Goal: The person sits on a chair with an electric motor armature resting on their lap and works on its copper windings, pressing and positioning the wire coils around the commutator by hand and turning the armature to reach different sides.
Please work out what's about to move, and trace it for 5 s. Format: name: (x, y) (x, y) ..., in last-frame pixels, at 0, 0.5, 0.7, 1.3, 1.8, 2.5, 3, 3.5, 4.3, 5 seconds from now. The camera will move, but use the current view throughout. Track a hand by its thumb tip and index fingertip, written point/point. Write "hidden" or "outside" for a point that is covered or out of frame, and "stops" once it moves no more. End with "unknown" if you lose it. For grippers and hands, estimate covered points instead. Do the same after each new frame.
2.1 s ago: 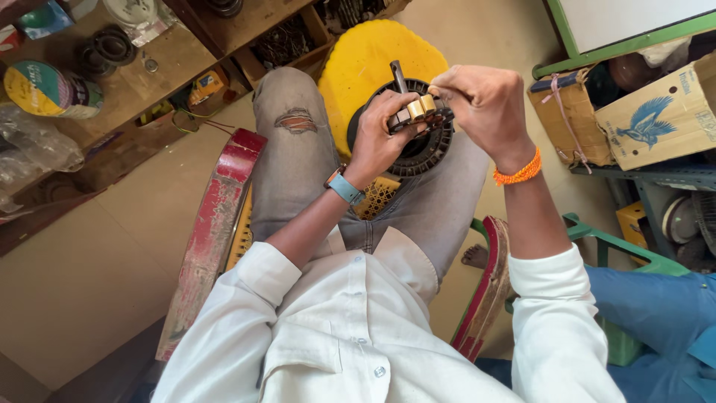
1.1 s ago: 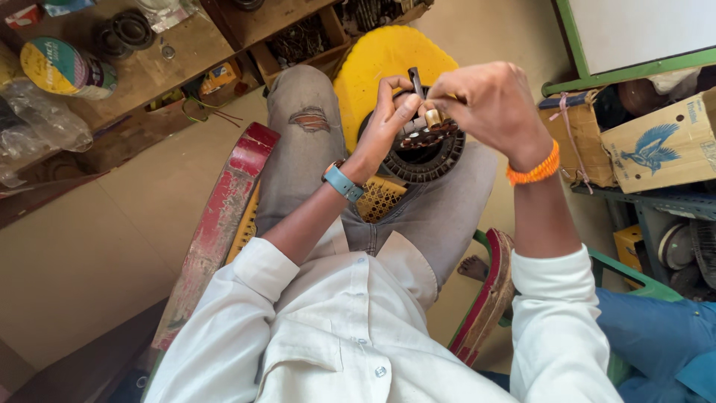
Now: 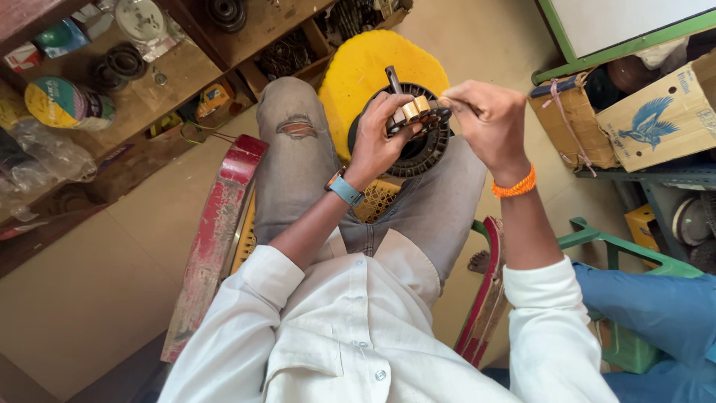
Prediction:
motor armature with shaft and copper windings: (416, 113) (421, 118) (419, 124) (417, 123) (418, 115) (426, 119) (425, 121) (412, 129) (416, 125) (370, 133)
left hand: (419, 129)/(411, 103) (418, 127)/(400, 104) (379, 89)/(390, 99) (402, 105)/(409, 104) (420, 128)/(413, 102) (428, 138)/(417, 110) (393, 90)/(389, 82) (394, 99)/(398, 83) (417, 140)/(407, 100) (367, 144)/(363, 124)
right hand: (448, 97)/(449, 94) (416, 86)/(416, 82) (403, 85)/(400, 80) (432, 122)/(433, 119) (462, 123)/(463, 121) (429, 91)/(427, 87) (411, 83)/(414, 78) (416, 115)/(423, 109) (436, 173)/(440, 179) (408, 194)/(407, 192)

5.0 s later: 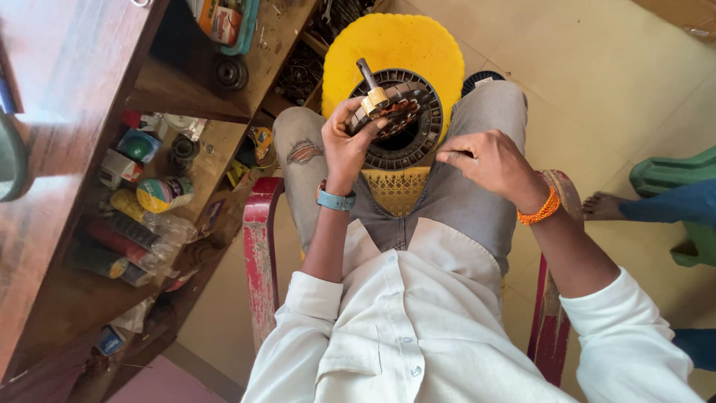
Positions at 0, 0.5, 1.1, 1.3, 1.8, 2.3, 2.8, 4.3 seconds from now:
motor armature with shaft and copper windings: (383, 110) (390, 106) (399, 104) (400, 105) (410, 90) stops
left hand: (384, 121)/(372, 104) (378, 120)/(375, 98) (396, 119)/(387, 95) (399, 119)/(389, 94) (406, 103)/(396, 74) stops
right hand: (443, 158)/(444, 154) (448, 167)/(444, 163) (454, 170)/(450, 166) (461, 169)/(458, 165) (465, 157)/(459, 151) (463, 153)/(462, 148) (458, 158)/(455, 153) (450, 140)/(446, 108)

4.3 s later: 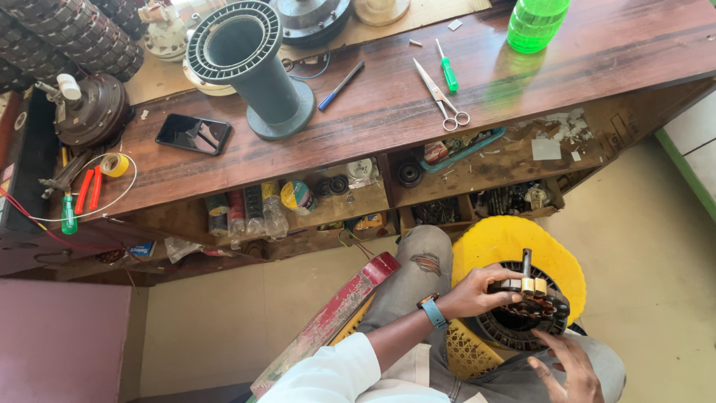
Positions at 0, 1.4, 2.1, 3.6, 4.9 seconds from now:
motor armature with shaft and copper windings: (530, 294) (523, 295) (530, 294) (534, 302) (541, 310)
left hand: (520, 300)/(529, 278) (512, 300)/(520, 278) (519, 299)/(528, 277) (527, 311)/(527, 286) (532, 287)/(546, 286)
right hand: (524, 353)/(536, 326) (517, 361)/(521, 338) (522, 355)/(525, 335) (577, 360)/(562, 360) (558, 301)/(556, 296)

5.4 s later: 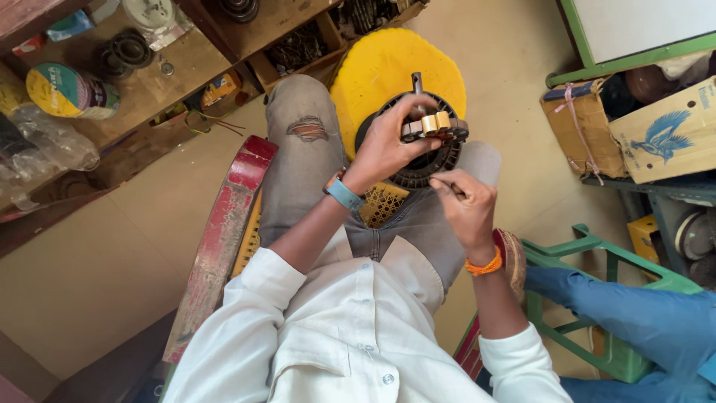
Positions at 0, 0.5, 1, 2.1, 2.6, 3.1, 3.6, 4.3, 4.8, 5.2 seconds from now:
left hand: (435, 145)/(428, 107) (433, 136)/(422, 113) (399, 96)/(407, 90) (429, 136)/(423, 109) (432, 135)/(424, 114) (437, 140)/(428, 114) (406, 104)/(415, 92) (436, 136)/(431, 113) (425, 133)/(422, 106) (429, 134)/(423, 108)
right hand: (435, 180)/(438, 177) (465, 98)/(466, 96) (423, 82)/(421, 78) (467, 163)/(467, 162) (461, 95)/(460, 93) (441, 87)/(437, 83) (434, 114)/(433, 107) (435, 164)/(438, 162) (487, 137)/(484, 129) (456, 88)/(459, 84)

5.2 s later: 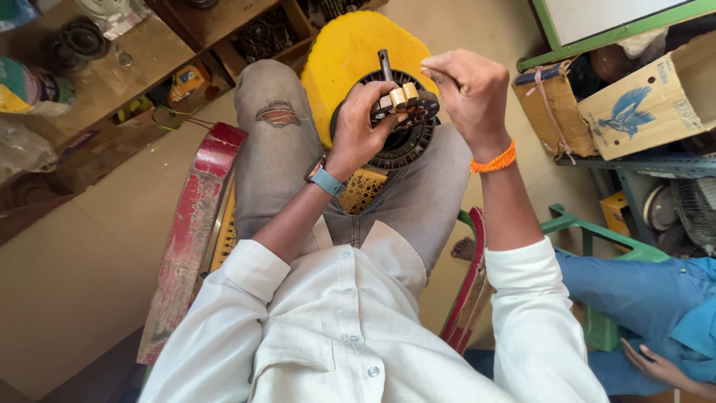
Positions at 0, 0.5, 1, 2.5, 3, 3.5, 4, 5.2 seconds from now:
motor armature with shaft and copper windings: (404, 102) (405, 105) (401, 103) (375, 114) stops
left hand: (402, 117)/(394, 91) (404, 119)/(396, 92) (400, 116)/(392, 89) (378, 129)/(368, 104) stops
right hand: (425, 68)/(427, 63) (398, 68)/(396, 63) (393, 71)/(387, 67) (396, 66)/(399, 64) (398, 64)/(403, 69) (398, 63)/(401, 66) (396, 64)/(401, 68) (395, 63)/(395, 65)

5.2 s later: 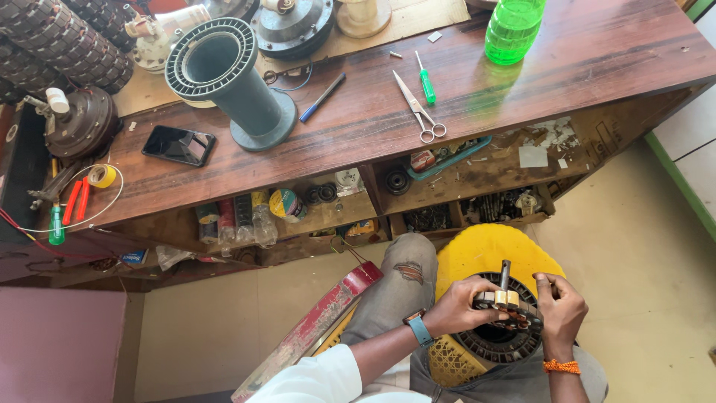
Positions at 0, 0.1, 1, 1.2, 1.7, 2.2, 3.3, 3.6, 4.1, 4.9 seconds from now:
motor armature with shaft and copper windings: (507, 305) (506, 305) (521, 311) (528, 309) (536, 310) (529, 310) (535, 308) (535, 307) (536, 316) (536, 313)
left hand: (506, 319)/(502, 295) (506, 319)/(502, 295) (515, 323)/(517, 300) (522, 323)/(523, 301) (517, 275)/(523, 272) (523, 280)/(533, 286) (533, 318)/(529, 293) (535, 320)/(530, 294) (518, 276)/(521, 278) (538, 328)/(531, 299)
right hand: (541, 272)/(542, 274) (540, 272)/(542, 272) (556, 297)/(553, 295) (561, 283)/(563, 285) (531, 272)/(542, 273) (536, 281)/(544, 284) (601, 334)/(614, 350) (554, 265)/(570, 276) (532, 260)/(548, 263) (552, 367)/(555, 374)

